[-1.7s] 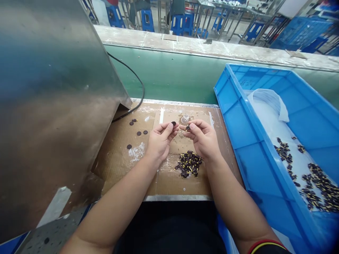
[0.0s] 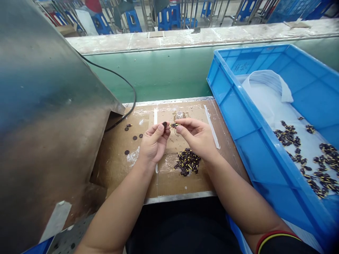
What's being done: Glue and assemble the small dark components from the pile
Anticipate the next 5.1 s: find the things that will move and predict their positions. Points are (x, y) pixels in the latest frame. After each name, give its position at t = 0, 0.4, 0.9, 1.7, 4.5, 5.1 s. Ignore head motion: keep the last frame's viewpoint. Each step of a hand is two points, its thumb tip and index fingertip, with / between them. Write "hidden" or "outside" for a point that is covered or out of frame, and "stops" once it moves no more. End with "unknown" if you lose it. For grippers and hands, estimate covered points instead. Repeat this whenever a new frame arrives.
left hand: (164, 126)/(164, 125) (165, 127)/(163, 125) (167, 127)/(165, 125) (172, 130)/(170, 125) unknown
right hand: (177, 129)/(175, 123) (174, 131)/(173, 127) (174, 131)/(173, 127) (176, 132)/(172, 129) (271, 217)/(271, 221) (179, 172)/(175, 170)

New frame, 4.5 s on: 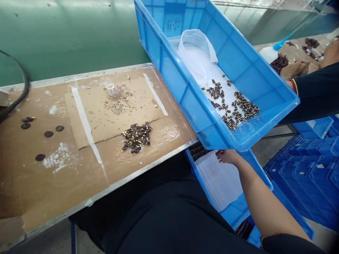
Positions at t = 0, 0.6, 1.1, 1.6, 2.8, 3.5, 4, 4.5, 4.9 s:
dark round disc: hidden hidden (19, 165) (86, 102) (85, 100) (82, 97) (86, 98) (83, 98) (62, 98)
small black and gold component: hidden hidden hidden (110, 78) (116, 79) (92, 93) (96, 93) (90, 90) (66, 90)
right hand: (216, 154)/(216, 157) (124, 150)/(120, 150) (99, 84)/(90, 71) (111, 75)/(112, 75) (116, 73)/(120, 76) (86, 85)/(99, 89) (89, 86)/(101, 89) (87, 83)/(92, 86) (72, 94)/(71, 87)

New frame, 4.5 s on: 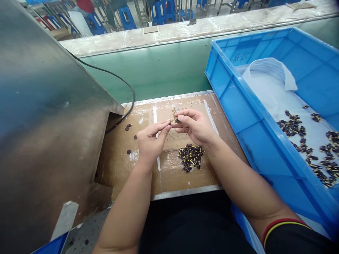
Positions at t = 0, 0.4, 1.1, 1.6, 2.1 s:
dark round disc: (169, 123) (158, 122) (167, 121) (156, 122) (159, 122)
small black and gold component: (176, 120) (167, 120) (169, 119) (164, 124) (163, 124)
left hand: (171, 128)/(170, 123) (156, 122)/(159, 122) (168, 127)/(165, 121) (156, 123)/(156, 122) (158, 124)/(158, 123)
right hand: (178, 116)/(177, 116) (170, 124)/(169, 118) (172, 121)/(172, 119) (167, 130)/(167, 125) (168, 129)/(165, 124)

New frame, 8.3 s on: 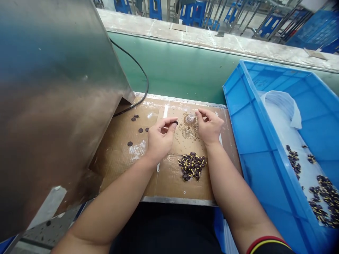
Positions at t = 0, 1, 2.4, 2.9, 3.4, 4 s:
small black and gold component: (196, 114) (206, 115) (186, 123) (183, 123) (180, 125) (179, 124)
left hand: (176, 125)/(177, 120) (176, 123)/(175, 117) (173, 122)/(172, 120) (179, 125)/(175, 122) (170, 122)/(170, 121) (173, 123)/(172, 122)
right hand: (198, 113)/(197, 110) (208, 113)/(208, 112) (189, 125)/(187, 123) (186, 127)/(184, 123) (183, 130)/(180, 124) (183, 129)/(180, 123)

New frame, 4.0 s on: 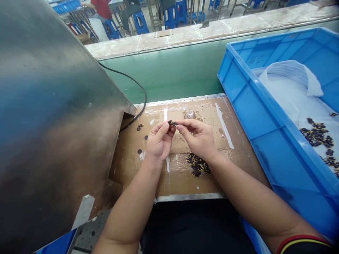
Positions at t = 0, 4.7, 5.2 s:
right hand: (178, 128)/(174, 122) (194, 109)/(193, 108) (193, 110)/(192, 109)

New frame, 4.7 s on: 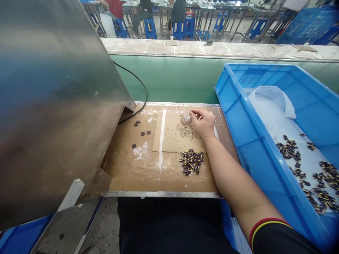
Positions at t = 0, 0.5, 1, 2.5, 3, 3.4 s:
dark round disc: hidden hidden (171, 119) (179, 123) (181, 123) (175, 121)
small black and gold component: (190, 114) (189, 113) (200, 118) (187, 125) (187, 126) (183, 124)
right hand: (191, 113)/(191, 112) (190, 114)/(190, 113) (201, 116)/(201, 113) (189, 123)/(188, 123) (190, 124)/(189, 124) (187, 126)/(185, 123)

